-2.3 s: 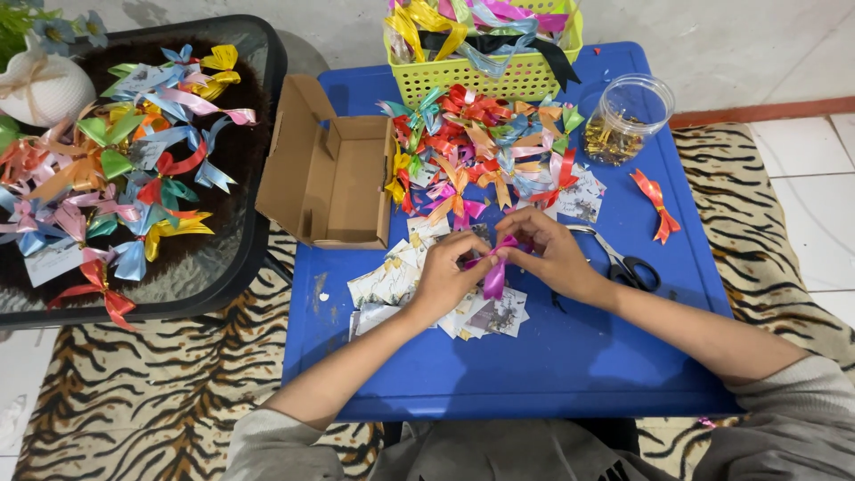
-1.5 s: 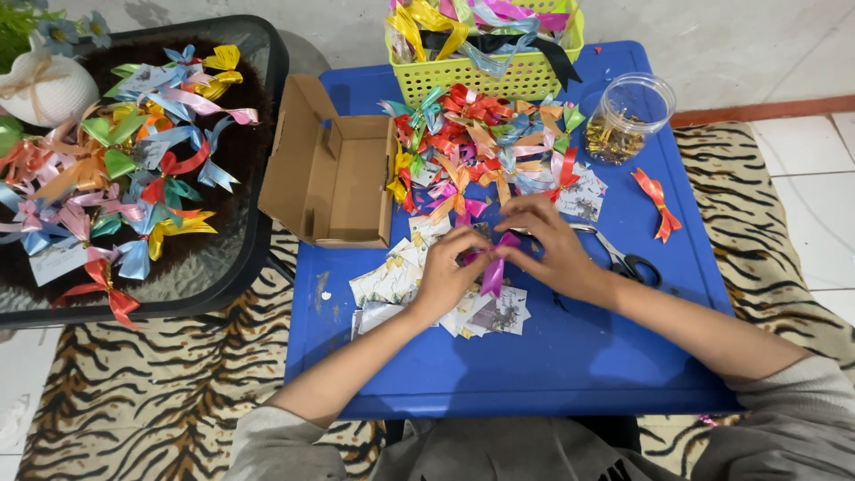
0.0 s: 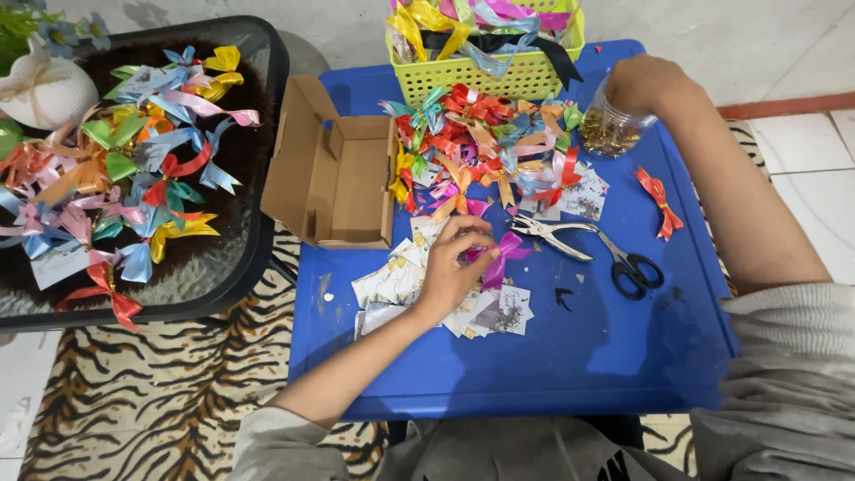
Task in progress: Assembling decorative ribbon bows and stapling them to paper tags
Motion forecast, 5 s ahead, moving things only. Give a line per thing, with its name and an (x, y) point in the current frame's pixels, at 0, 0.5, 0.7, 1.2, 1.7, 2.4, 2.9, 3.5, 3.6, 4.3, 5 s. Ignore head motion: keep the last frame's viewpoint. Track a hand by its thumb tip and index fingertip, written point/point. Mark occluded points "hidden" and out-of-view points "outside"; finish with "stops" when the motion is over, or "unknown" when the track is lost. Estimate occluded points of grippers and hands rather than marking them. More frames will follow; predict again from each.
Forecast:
magenta ribbon bow: (500, 258) (500, 255) (500, 254) (500, 253) (500, 252) (489, 231) (497, 239) (506, 244) stops
gold twist tie: hidden hidden (616, 98) (612, 89) (616, 84) (525, 215) hidden hidden hidden hidden hidden
left hand: (499, 253)/(496, 250) (498, 250)/(496, 247) (499, 249)/(495, 247) (499, 249)/(495, 247) (497, 249)/(495, 247) (483, 234)/(483, 235) (487, 237)/(488, 239) (499, 241)/(499, 240) (497, 241)/(499, 239) (504, 250)/(501, 242) (501, 247)/(497, 243)
right hand: (622, 100)/(628, 110) (640, 88)/(632, 97) (645, 85)/(640, 96) (644, 83)/(635, 94) (636, 87)/(635, 89) (544, 215)/(537, 214) (512, 254)/(505, 240) (508, 252)/(505, 245) stops

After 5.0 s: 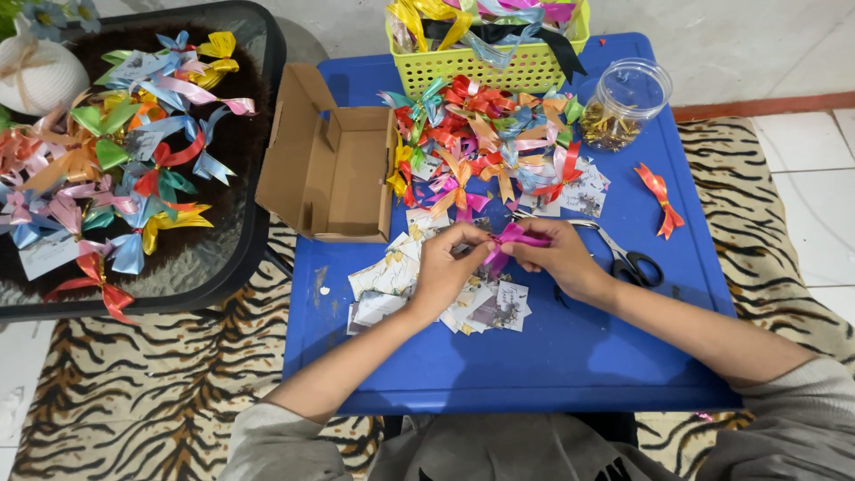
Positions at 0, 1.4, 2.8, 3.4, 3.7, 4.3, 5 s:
right hand: (503, 249)/(507, 246) (500, 250)/(508, 250) (505, 255)/(508, 218) (501, 260)/(502, 230) (497, 256)/(494, 233) (504, 249)/(500, 249) (504, 257)/(506, 251)

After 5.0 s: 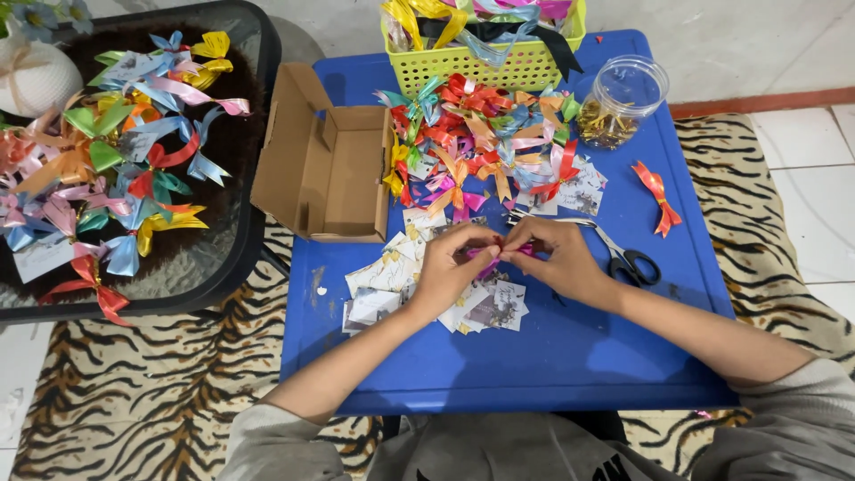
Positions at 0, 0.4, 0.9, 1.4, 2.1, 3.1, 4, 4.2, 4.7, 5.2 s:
magenta ribbon bow: (497, 255) (494, 257) (496, 250) (504, 250) (489, 255) (493, 254) (499, 248) (499, 248) (481, 262) (500, 244)
right hand: (502, 256)/(504, 250) (502, 252)/(500, 254) (501, 251)/(499, 239) (501, 250)/(497, 248) (501, 259)/(497, 253) (504, 252)/(501, 251) (504, 244)/(504, 233) (504, 247)/(506, 231) (500, 260)/(497, 262) (507, 254)/(520, 227)

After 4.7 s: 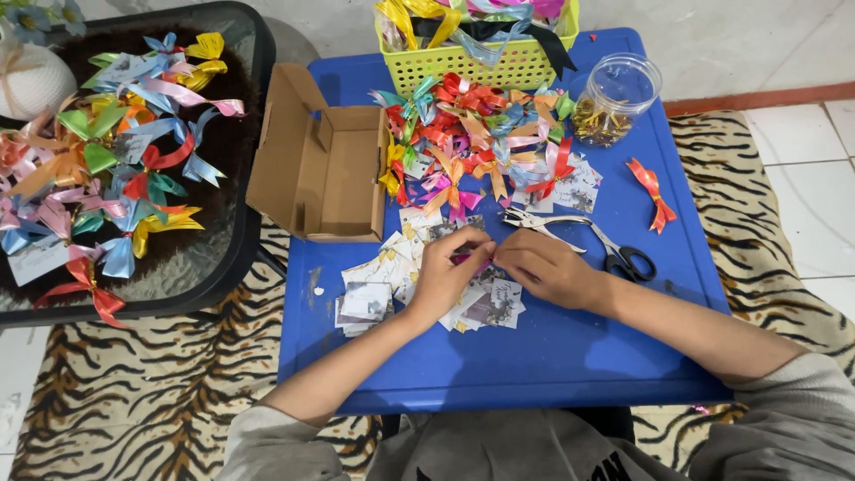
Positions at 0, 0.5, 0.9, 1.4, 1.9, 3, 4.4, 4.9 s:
magenta ribbon bow: (478, 261) (497, 242) (469, 214) (464, 211) (469, 216) (479, 248) (497, 268) (498, 268)
small printed paper tag: hidden hidden hidden hidden (468, 268) (491, 218) (513, 240) (508, 248)
left hand: (496, 246)/(497, 250) (486, 243)/(493, 235) (458, 211)/(456, 202) (448, 207)/(448, 194) (453, 216)/(456, 207) (463, 244)/(471, 230) (489, 260)/(482, 241) (489, 259)/(482, 242)
right hand: (497, 258)/(494, 260) (504, 252)/(516, 225) (472, 296)/(470, 275) (469, 283)/(460, 276) (445, 281)/(446, 266) (520, 222)/(506, 219) (513, 227)/(503, 222) (508, 234)/(497, 232)

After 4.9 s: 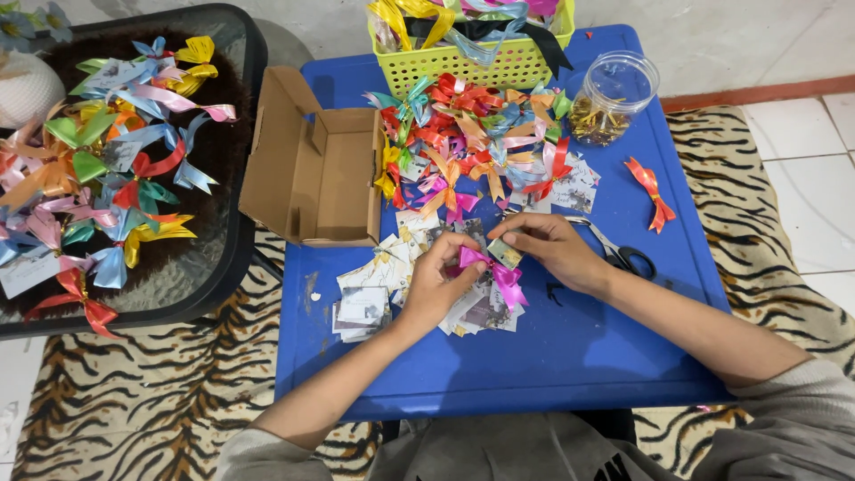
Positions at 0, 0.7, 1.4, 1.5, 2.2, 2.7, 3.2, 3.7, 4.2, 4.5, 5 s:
magenta ribbon bow: (493, 273) (491, 262) (489, 265) (489, 265) (489, 261) (484, 260) (480, 265) (474, 270) (480, 268) (480, 266) (479, 247)
small printed paper tag: (504, 253) (499, 253) (484, 273) (483, 274) (490, 279) (490, 281) (490, 286) (490, 287) (491, 284) (488, 280) (483, 261)
left hand: (484, 264)/(477, 247) (482, 259)/(471, 244) (484, 260)/(477, 248) (485, 260)/(478, 249) (487, 264)/(483, 248) (481, 261)/(480, 249) (481, 259)/(481, 246) (489, 267)/(481, 255) (490, 272)/(484, 265) (481, 266)/(481, 264) (472, 254)/(471, 251)
right hand: (503, 238)/(492, 236) (499, 243)/(488, 250) (497, 253)/(491, 246) (497, 256)/(491, 254) (493, 261)/(487, 250) (493, 261)/(485, 246) (492, 260)/(483, 259) (493, 267)/(486, 263) (497, 263)/(493, 250) (494, 268)/(490, 241) (497, 258)/(501, 216)

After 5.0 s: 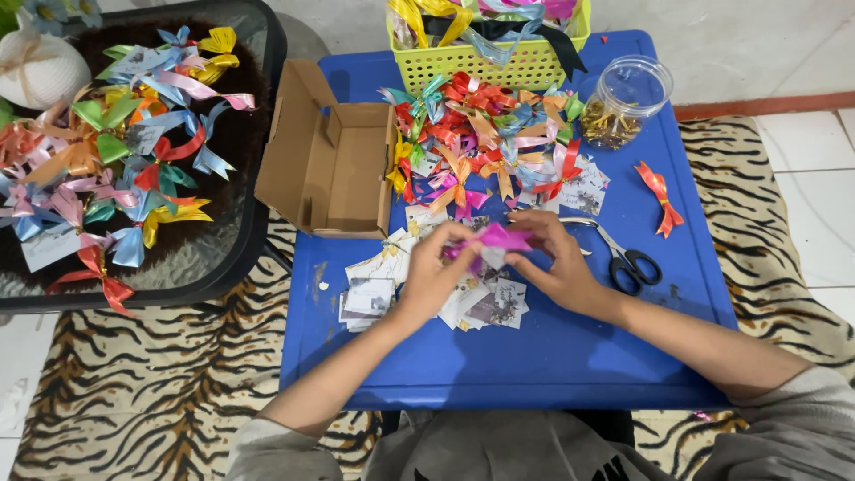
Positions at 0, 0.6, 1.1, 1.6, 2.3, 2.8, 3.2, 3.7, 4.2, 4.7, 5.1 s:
magenta ribbon bow: (489, 242) (347, 116) (355, 144) (351, 139) (347, 136) (348, 148) stops
small printed paper tag: (492, 257) (362, 128) (366, 154) stops
light blue ribbon: (497, 47) (497, 47) (497, 47) (497, 47) (497, 47) (497, 47) (497, 47) (497, 47) (497, 47) (491, 83) (488, 225)
left hand: (482, 250)/(480, 246) (346, 136)/(334, 120) (370, 163)/(358, 150) (378, 182)/(360, 159) (371, 172)/(356, 151) (408, 172)/(376, 165) (393, 191)/(377, 173) (484, 246)/(483, 199) (486, 250)/(493, 225) (478, 248)/(489, 227) (497, 272)/(493, 267)
right hand: (506, 255)/(512, 213) (505, 253)/(496, 237) (504, 255)/(491, 250) (501, 258)/(487, 260) (501, 262)/(487, 267) (499, 263)/(487, 269) (499, 262)/(487, 270) (504, 261)/(494, 267) (495, 108)/(487, 107) (511, 113)/(510, 115) (503, 276)/(497, 273)

